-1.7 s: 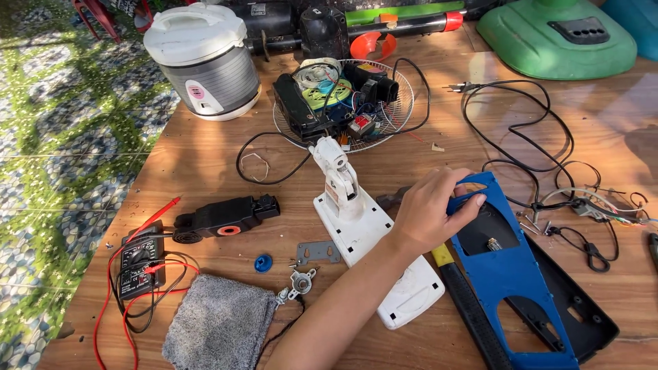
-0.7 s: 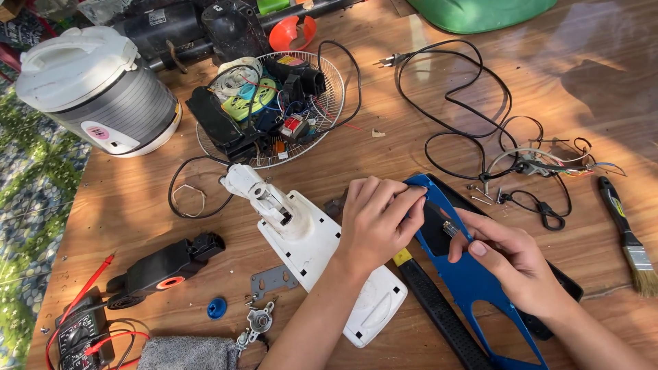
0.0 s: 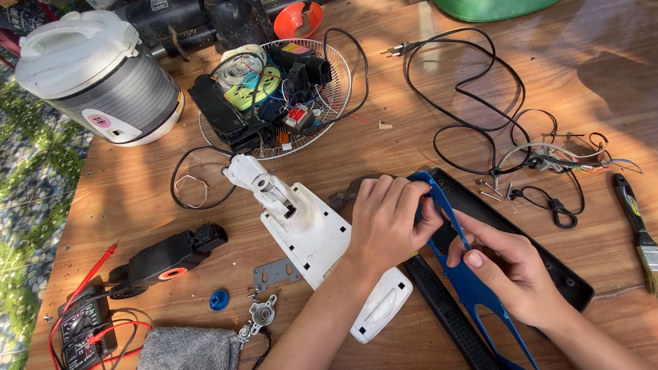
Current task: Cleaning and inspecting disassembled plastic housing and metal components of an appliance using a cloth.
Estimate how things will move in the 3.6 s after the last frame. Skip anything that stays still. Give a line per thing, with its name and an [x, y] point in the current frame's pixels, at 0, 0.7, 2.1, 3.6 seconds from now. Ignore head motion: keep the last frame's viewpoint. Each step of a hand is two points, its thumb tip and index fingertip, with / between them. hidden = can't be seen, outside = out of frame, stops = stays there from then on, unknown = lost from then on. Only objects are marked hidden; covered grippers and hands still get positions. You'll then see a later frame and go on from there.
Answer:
blue plastic cover with cut-outs: [468, 277] [473, 277] [477, 280] [453, 248]
left hand: [427, 196]/[424, 192] [435, 200]/[433, 192] [435, 199]/[420, 186] [384, 174]/[385, 159]
right hand: [469, 257]/[451, 213] [477, 250]/[454, 210] [477, 255]/[455, 214] [572, 235]/[455, 219]

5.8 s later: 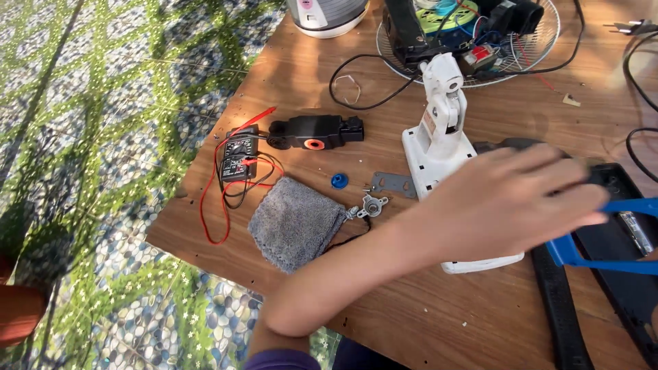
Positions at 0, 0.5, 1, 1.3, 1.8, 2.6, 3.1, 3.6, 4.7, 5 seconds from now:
blue plastic cover with cut-outs: hidden [516, 245] [471, 223] [556, 190] outside [592, 103] [558, 149] [525, 176] [503, 95] [523, 100]
grey cloth: [294, 222] [300, 215] [353, 207] [544, 193] outside [567, 126] outside [624, 141] [626, 156] outside
left hand: [599, 216]/[580, 199] [309, 250]/[307, 229] [354, 284]/[359, 238] [580, 308]/[568, 240] outside [520, 46]/[571, 61] [473, 46]/[517, 100] [471, 57]/[487, 95] [398, 91]/[536, 30] [423, 96]/[573, 31]

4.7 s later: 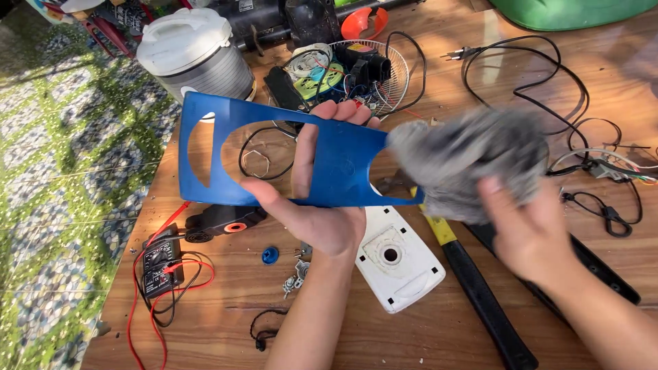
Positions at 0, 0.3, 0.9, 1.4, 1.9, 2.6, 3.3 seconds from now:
blue plastic cover with cut-outs: [334, 162] [349, 163] [383, 150] [401, 172] [346, 168] [314, 165] [329, 163]
grey cloth: [471, 162] [604, 119] [393, 223] [496, 143] [397, 242] [614, 95] [468, 225]
left hand: [247, 183]/[333, 109] [267, 184]/[362, 102] [307, 179]/[410, 111] [331, 184]/[443, 126] [253, 185]/[356, 111] [213, 196]/[297, 99] [255, 179]/[328, 104]
right hand: [486, 180]/[467, 162] [605, 162]/[614, 133] [420, 275]/[383, 224] [462, 201]/[466, 139] [422, 298]/[394, 229] [587, 163]/[601, 132] [503, 195]/[481, 202]

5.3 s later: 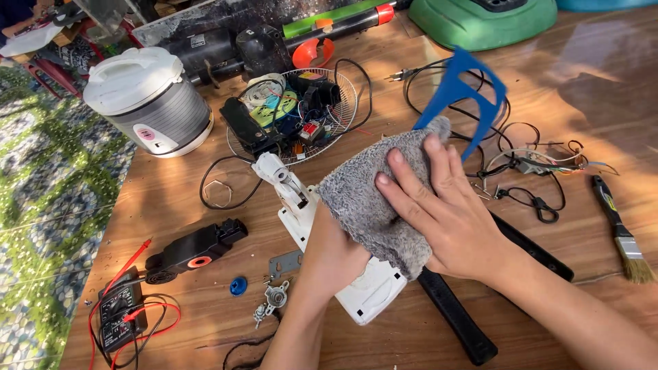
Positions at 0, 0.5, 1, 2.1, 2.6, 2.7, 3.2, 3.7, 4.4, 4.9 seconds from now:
blue plastic cover with cut-outs: [427, 139] [404, 192] [416, 198] [394, 208] [123, 260] [100, 338] [132, 334] stops
grey cloth: [382, 197] [482, 115] [443, 124] hidden hidden hidden hidden [378, 247] [326, 309] [315, 282]
white plastic fan base with hinged neck: [331, 245] [331, 245] [331, 245] [331, 245] [331, 245] [331, 245] [331, 245] [331, 253] [323, 253] [323, 255]
left hand: [388, 207]/[390, 216] [391, 206]/[372, 234] [402, 207]/[391, 231] [392, 224]/[366, 197] [87, 322]/[94, 295] outside/[86, 345] [268, 266]/[235, 234] [310, 221]/[293, 217] [305, 226]/[295, 210] [304, 227]/[292, 213]
right hand: [397, 254]/[383, 182] [509, 129]/[490, 83] [489, 158]/[466, 119] unknown

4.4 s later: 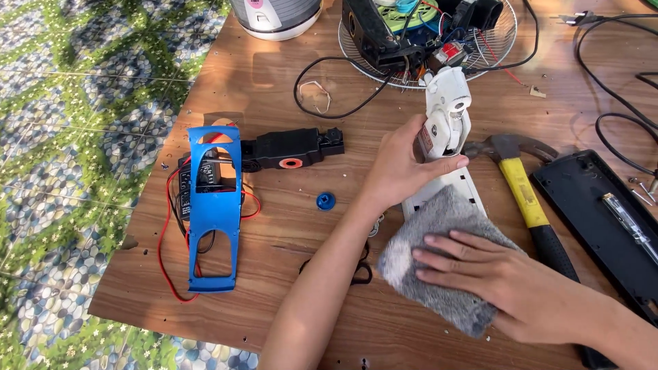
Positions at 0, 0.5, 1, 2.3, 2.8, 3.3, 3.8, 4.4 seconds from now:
grey cloth: [444, 257] [435, 225] [563, 247] [602, 258] [483, 238] [579, 237] [472, 291] [542, 258]
left hand: [466, 160]/[439, 139] [464, 162]/[437, 141] [461, 154]/[430, 143] [457, 144]/[422, 136] stops
right hand: [494, 304]/[412, 275] [491, 259]/[426, 215] [597, 257]/[564, 237] outside/[653, 292] [510, 298]/[457, 243] [630, 278]/[585, 202] [491, 349]/[438, 286] [524, 305]/[500, 249]

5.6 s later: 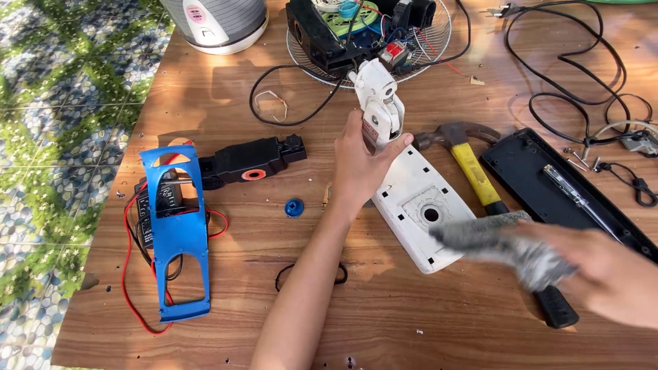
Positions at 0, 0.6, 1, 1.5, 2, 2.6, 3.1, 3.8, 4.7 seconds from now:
grey cloth: [504, 247] [432, 196] [420, 210] [423, 88] [438, 135] [443, 184] [409, 187] [422, 201] [433, 162]
white plastic fan base with hinged neck: [409, 180] [411, 183] [407, 187] [404, 193] [406, 193] [412, 196] [410, 197] [419, 194] [412, 204]
left hand: [409, 137]/[379, 130] [413, 141]/[374, 136] [417, 148]/[390, 128] [414, 150]/[383, 116] [411, 150]/[380, 120] [418, 142]/[391, 125] [423, 150]/[385, 125] [411, 152]/[374, 138] [412, 153]/[383, 143]
right hand: [536, 265]/[496, 237] [461, 224]/[417, 192] [436, 245]/[383, 221] [434, 108]/[427, 84] [421, 175]/[410, 114] [453, 215]/[431, 216] [358, 206]/[344, 186] [393, 227]/[369, 206] [428, 159]/[419, 161]

